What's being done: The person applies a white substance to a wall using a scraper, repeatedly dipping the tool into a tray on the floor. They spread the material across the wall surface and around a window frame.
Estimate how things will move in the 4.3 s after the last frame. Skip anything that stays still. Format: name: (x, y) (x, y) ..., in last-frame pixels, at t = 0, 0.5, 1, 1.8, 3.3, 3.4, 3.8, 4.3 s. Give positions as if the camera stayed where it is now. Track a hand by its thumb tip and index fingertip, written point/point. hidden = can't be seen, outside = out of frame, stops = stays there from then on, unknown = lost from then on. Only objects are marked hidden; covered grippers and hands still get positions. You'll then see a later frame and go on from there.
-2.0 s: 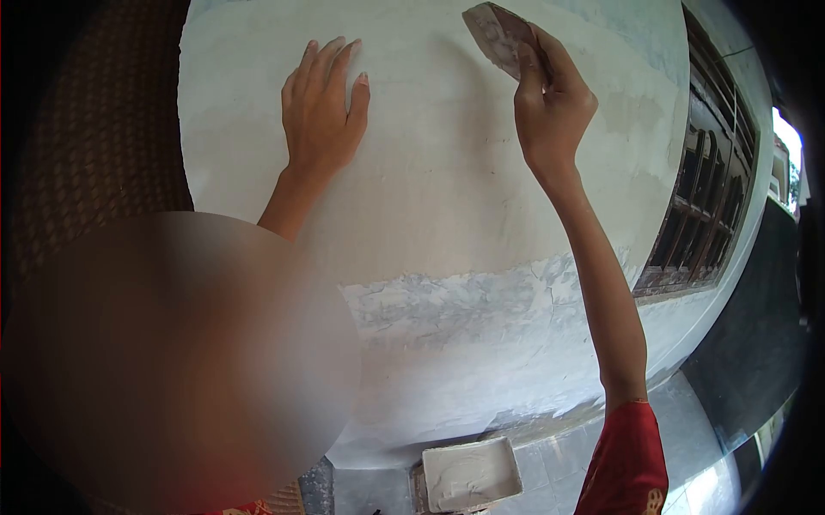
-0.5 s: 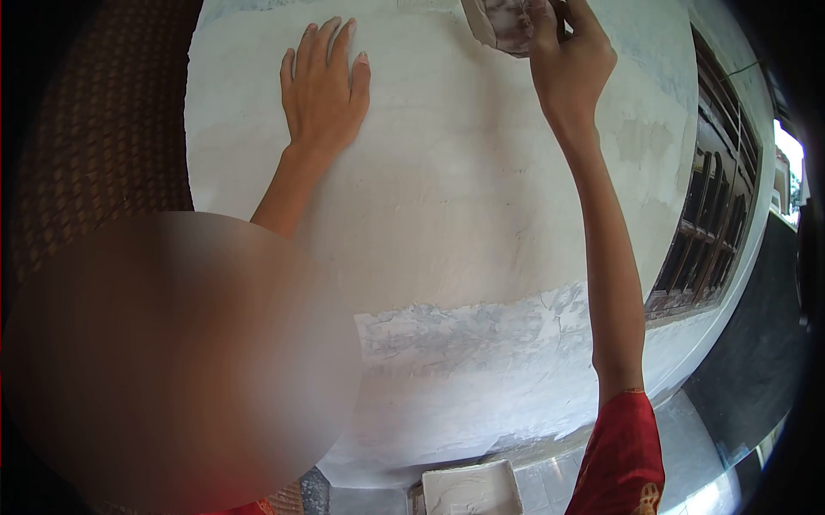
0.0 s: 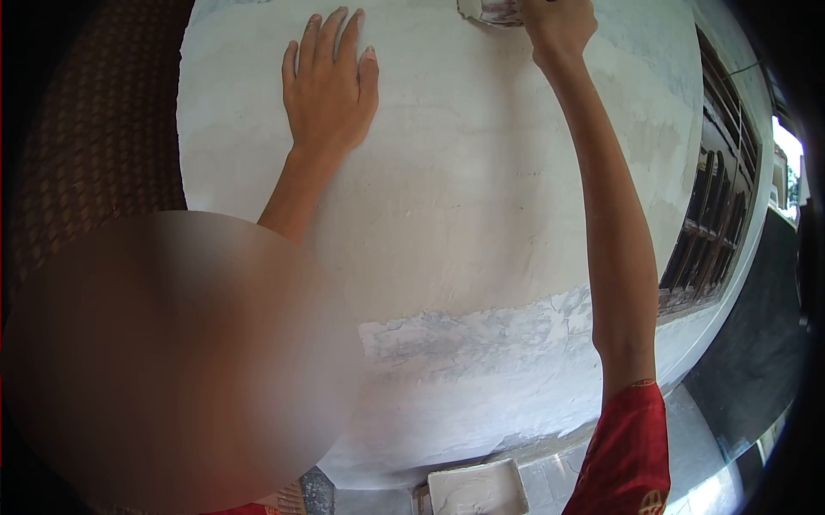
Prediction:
red plaster-stained scraper: (492, 9) (526, 9) (520, 9) (554, 20) (448, 11) (476, 10) (458, 15) (452, 16)
right hand: outside outside outside (579, 11)/(577, 4) outside outside outside outside

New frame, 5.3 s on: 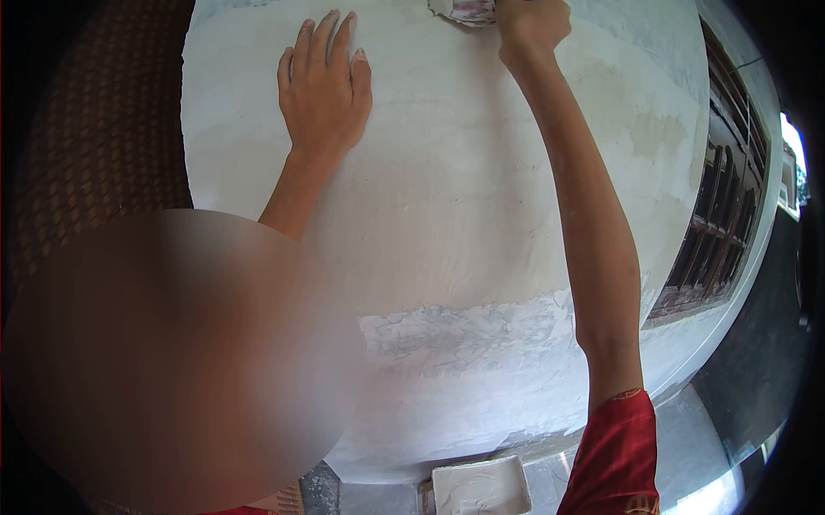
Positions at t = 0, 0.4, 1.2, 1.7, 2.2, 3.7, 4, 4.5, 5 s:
red plaster-stained scraper: (465, 9) (441, 17) (527, 10) (671, 121) (705, 275) (535, 473) (506, 495) (478, 506) (465, 504)
left hand: (355, 56)/(352, 16) (357, 54)/(354, 15) (322, 80)/(298, 23) (414, 146)/(384, 46) (572, 381)/(581, 299) (465, 514)/(451, 501) outside outside outside
right hand: outside outside outside (712, 134)/(708, 116) (731, 278)/(728, 254) (546, 468)/(548, 460) (515, 491)/(515, 484) (485, 505)/(481, 499) (472, 504)/(465, 501)

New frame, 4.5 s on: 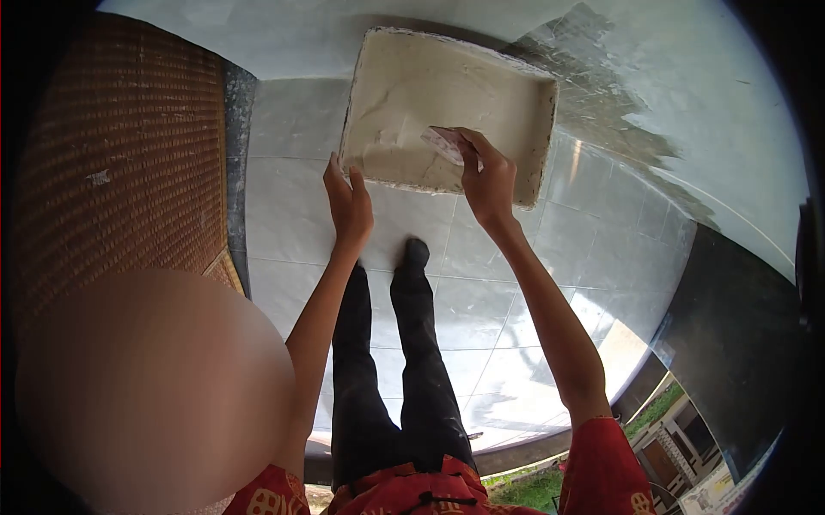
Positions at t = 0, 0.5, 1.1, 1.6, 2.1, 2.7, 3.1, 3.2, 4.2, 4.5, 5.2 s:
red plaster-stained scraper: (449, 144) (422, 127) (406, 154) (395, 168) (395, 163) (437, 113) hidden hidden hidden hidden hidden
left hand: (353, 166)/(333, 155) (346, 171)/(341, 159) (342, 170)/(337, 158) (338, 170)/(334, 158) (335, 172)/(330, 158) (261, 119)/(244, 98) unknown
right hand: (465, 147)/(460, 128) (437, 133)/(425, 119) (429, 163)/(410, 145) (416, 169)/(400, 157) (408, 154)/(396, 145) (486, 98)/(475, 78) unknown

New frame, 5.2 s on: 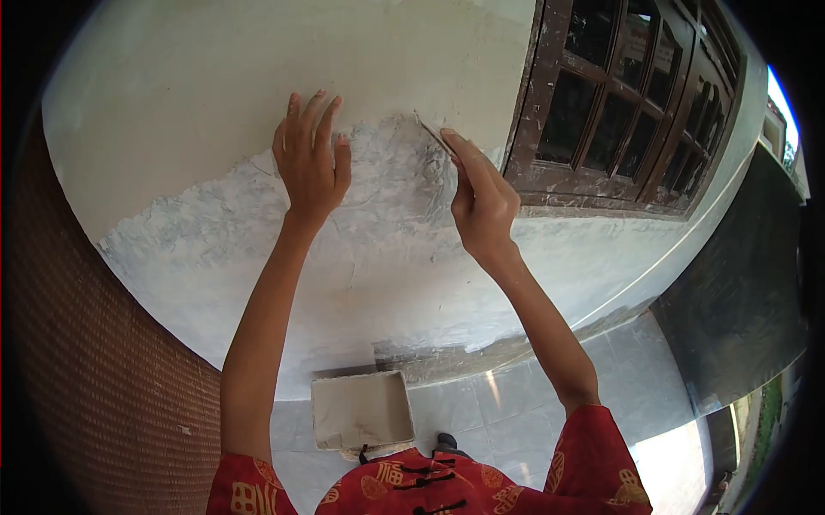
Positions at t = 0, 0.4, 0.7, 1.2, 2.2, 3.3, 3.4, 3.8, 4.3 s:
red plaster-stained scraper: (436, 138) (421, 144) (413, 151) (430, 188) (464, 123) (501, 137) (453, 140) (436, 141) (484, 142)
left hand: (341, 132)/(340, 96) (334, 135)/(327, 104) (337, 137)/(328, 105) (340, 132)/(335, 98) (330, 116)/(324, 84) stops
right hand: (464, 169)/(449, 132) (406, 191)/(397, 172) (404, 195)/(389, 178) (450, 210)/(439, 191) (484, 123)/(501, 96) (521, 136)/(533, 118) (476, 138)/(489, 117) (459, 144)/(468, 121) (508, 142)/(522, 124)

